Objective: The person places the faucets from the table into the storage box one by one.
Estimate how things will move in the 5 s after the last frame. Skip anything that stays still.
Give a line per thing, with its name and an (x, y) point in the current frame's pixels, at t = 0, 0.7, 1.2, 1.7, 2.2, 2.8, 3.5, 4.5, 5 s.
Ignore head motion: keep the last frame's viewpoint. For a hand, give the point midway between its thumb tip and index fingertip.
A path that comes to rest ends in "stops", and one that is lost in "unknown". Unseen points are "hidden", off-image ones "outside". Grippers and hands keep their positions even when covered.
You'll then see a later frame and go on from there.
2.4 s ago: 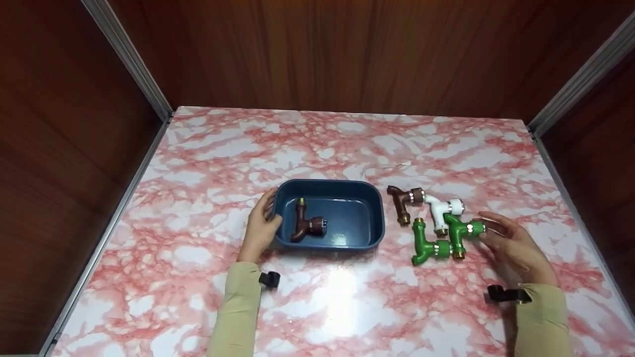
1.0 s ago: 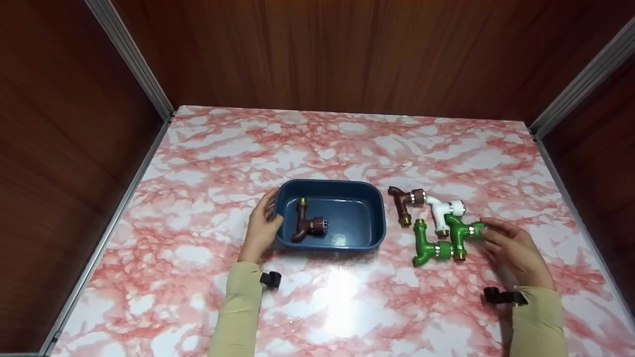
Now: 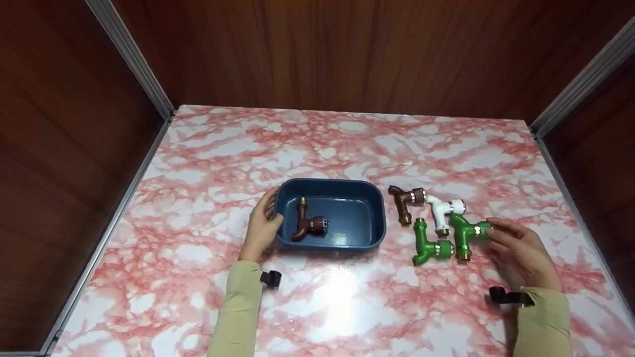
green faucet: (466, 233) (468, 234) (464, 229) (460, 225) (451, 222) (438, 221) (422, 216) (395, 210) (383, 209)
right hand: (490, 223) (491, 223) (487, 220) (484, 215) (477, 211) (462, 211) (444, 205) (417, 200) (405, 199)

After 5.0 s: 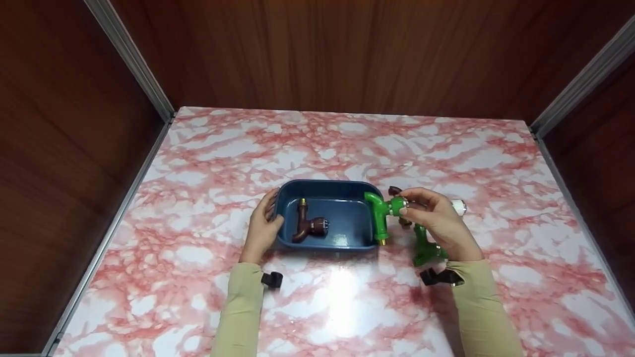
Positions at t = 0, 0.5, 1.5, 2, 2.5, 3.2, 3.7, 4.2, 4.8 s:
green faucet: (383, 210) (375, 207) (352, 209) (348, 210) (343, 212) (343, 215) (336, 218) stops
right hand: (405, 200) (395, 197) (372, 199) (366, 201) (360, 203) (358, 205) (352, 208) stops

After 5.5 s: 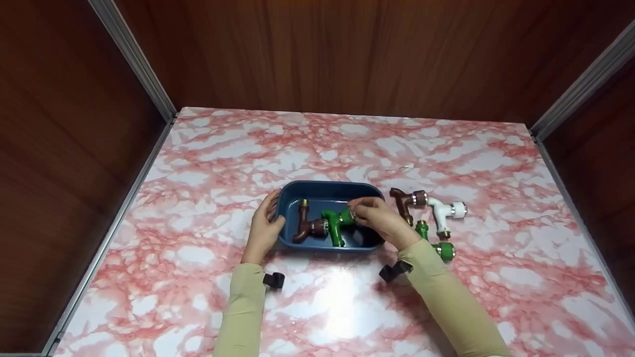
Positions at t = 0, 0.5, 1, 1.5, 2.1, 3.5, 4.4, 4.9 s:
right hand: (354, 205) (361, 200) (364, 198) (365, 199) (369, 197) (396, 192) (422, 196) (444, 196)

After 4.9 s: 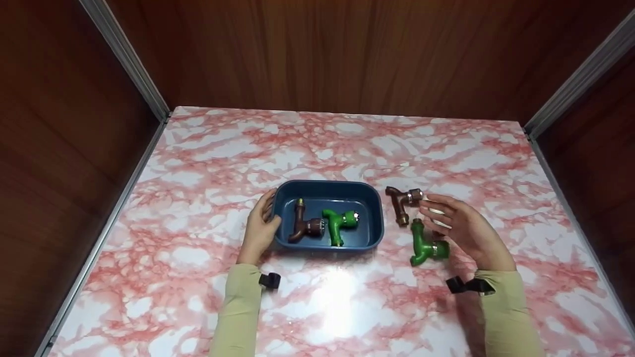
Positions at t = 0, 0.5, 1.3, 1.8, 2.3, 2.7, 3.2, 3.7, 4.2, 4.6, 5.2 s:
right hand: (439, 194) (450, 198) (460, 209) (460, 214) (460, 216) (460, 219) (458, 222) (453, 228) (449, 237) (447, 239) (446, 241)

